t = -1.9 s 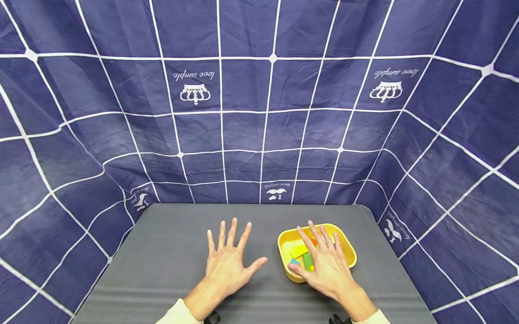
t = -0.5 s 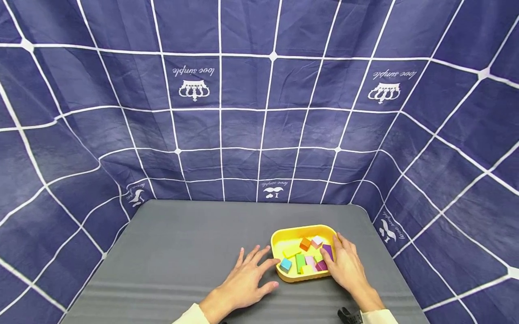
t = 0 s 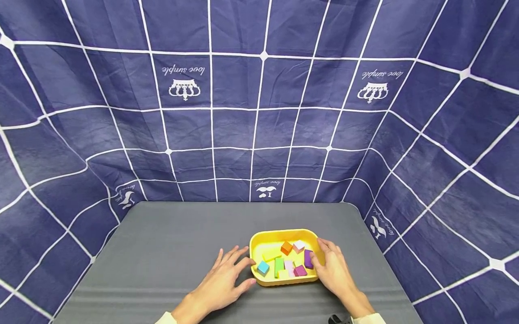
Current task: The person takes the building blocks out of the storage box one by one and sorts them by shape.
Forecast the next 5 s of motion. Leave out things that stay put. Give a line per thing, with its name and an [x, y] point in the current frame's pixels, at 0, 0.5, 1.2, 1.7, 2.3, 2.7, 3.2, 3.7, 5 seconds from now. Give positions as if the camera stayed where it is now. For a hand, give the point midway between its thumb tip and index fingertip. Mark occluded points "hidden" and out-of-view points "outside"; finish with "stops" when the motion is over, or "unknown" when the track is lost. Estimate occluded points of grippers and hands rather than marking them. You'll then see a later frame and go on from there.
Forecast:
yellow plastic storage box: [286, 257] [269, 259] [262, 257] stops
yellow cube block: [283, 274] [283, 274] [283, 274] [283, 274] [253, 278] [252, 270] [244, 253] [225, 237] [212, 241]
left hand: [252, 277] [232, 277] [230, 270] [255, 272] [253, 283] [252, 279] [242, 258] [223, 243] [209, 246]
right hand: [314, 250] [294, 254] [284, 260] [283, 260] [282, 260] [283, 260] stops

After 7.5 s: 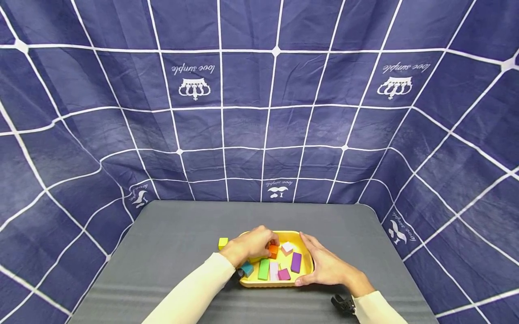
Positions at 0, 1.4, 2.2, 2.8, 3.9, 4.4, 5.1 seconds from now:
orange cube block: [273, 250] [252, 244] [231, 236] [213, 238] [209, 243] stops
left hand: [272, 255] [250, 249] [231, 240] [211, 241] [205, 246] [205, 246] [205, 241]

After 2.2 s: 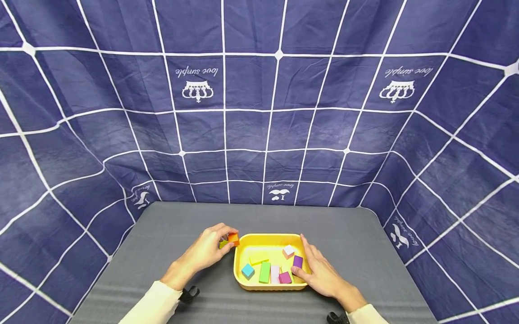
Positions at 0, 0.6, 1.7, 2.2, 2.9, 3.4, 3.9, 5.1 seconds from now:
orange cube block: [233, 238] [215, 240] [210, 245] stops
left hand: [232, 242] [213, 243] [206, 248] [206, 247] [206, 243] [220, 238] [241, 237] [282, 262]

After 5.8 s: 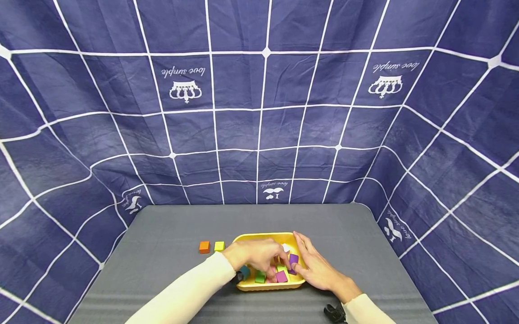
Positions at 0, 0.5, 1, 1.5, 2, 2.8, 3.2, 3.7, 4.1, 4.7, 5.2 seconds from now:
magenta cube block: [281, 277] [281, 277] [279, 274] [277, 266] [271, 260] [250, 254] [241, 255] [225, 252] [209, 250] [192, 248] [186, 246]
left hand: [280, 281] [278, 283] [276, 282] [276, 273] [271, 266] [248, 261] [238, 261] [223, 258] [206, 257] [190, 255] [183, 251]

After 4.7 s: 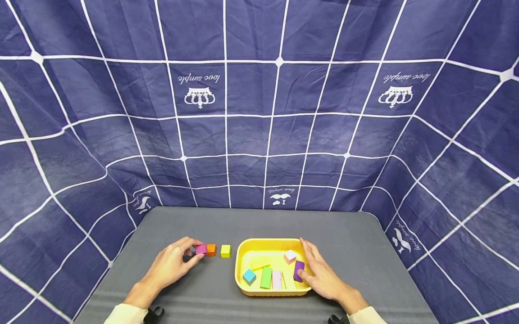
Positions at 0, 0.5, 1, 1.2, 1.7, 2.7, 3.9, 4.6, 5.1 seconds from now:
left hand: [197, 256] [191, 252] [191, 251] [192, 251] [191, 252] [209, 242] [280, 253] [291, 269] [290, 269]

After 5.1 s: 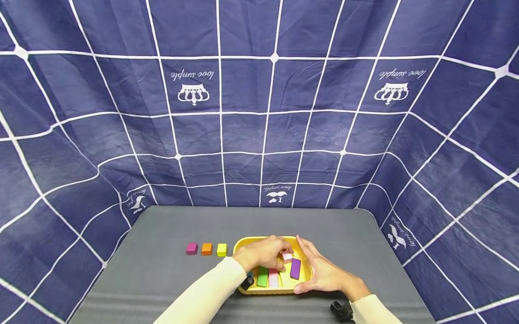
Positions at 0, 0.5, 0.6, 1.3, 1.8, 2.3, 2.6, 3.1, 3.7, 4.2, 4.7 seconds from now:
pale pink cube block: [287, 256] [285, 257] [285, 257] [281, 255] [269, 253] [256, 249] [248, 248] [239, 244] [223, 240] [207, 239] [187, 238]
left hand: [286, 267] [286, 265] [286, 265] [282, 262] [270, 259] [255, 253] [248, 252] [241, 248] [220, 243] [206, 242] [184, 240]

